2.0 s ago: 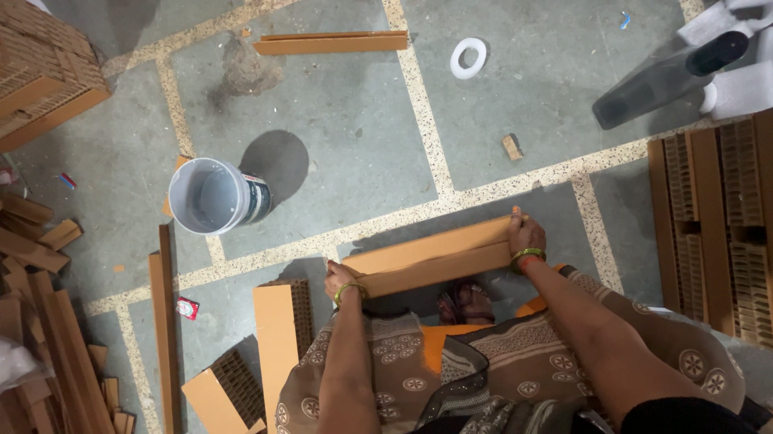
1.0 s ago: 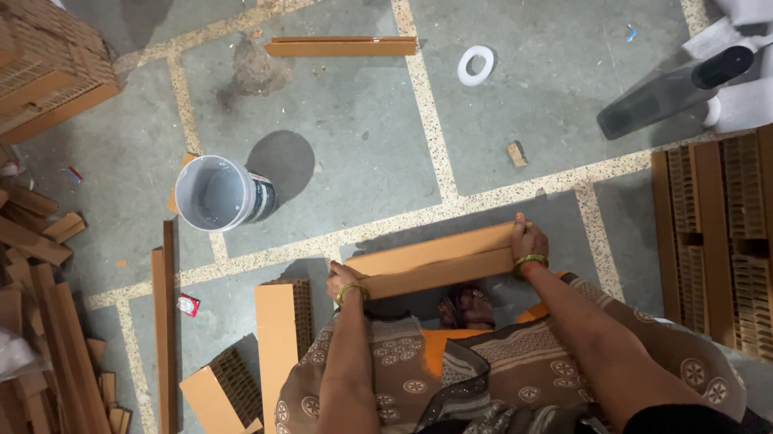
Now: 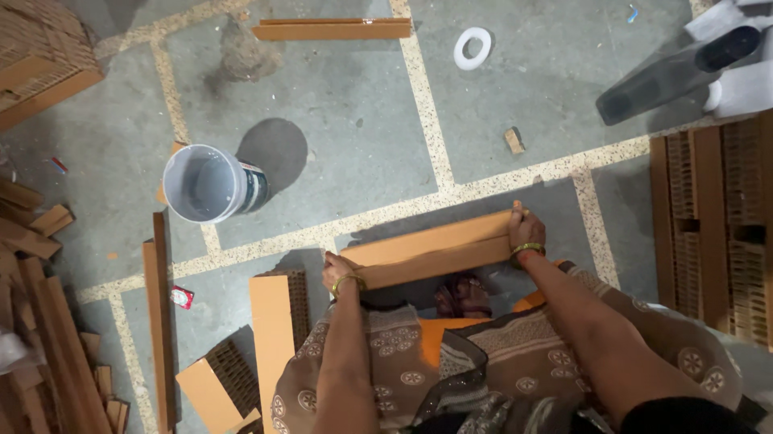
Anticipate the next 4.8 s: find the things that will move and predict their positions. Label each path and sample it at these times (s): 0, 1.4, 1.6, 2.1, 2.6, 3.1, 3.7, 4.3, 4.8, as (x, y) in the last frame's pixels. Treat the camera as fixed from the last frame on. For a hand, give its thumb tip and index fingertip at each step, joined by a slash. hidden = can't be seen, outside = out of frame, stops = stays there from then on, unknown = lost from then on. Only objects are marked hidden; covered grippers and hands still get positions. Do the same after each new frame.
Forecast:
long brown cardboard block: (428, 251) (444, 250) (439, 252) (433, 252) (433, 256) (442, 251) (433, 250) (428, 253) (435, 256)
left hand: (327, 251)/(335, 258) (439, 239)/(430, 227) (437, 240)/(429, 227) (347, 242)/(348, 243) (348, 239)/(344, 238) (435, 230)/(433, 226) (397, 237)/(390, 234) (348, 242)/(351, 242) (429, 219)/(422, 220)
right hand: (517, 203)/(513, 215) (447, 239)/(453, 226) (444, 241)/(448, 226) (494, 216)/(499, 217) (491, 218)/(497, 218) (442, 237)/(445, 233) (460, 237)/(463, 228) (485, 220)/(489, 222) (438, 219)/(446, 228)

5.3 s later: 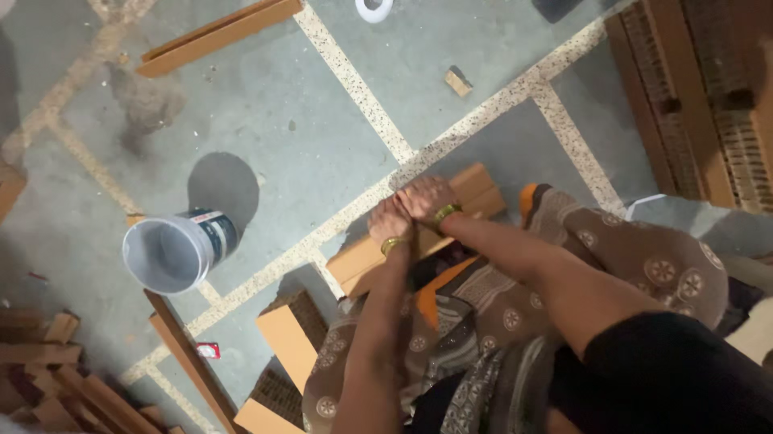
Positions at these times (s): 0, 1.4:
left hand: (397, 197)/(393, 200) (317, 258)/(334, 263)
right hand: (400, 195)/(413, 195) (490, 148)/(502, 157)

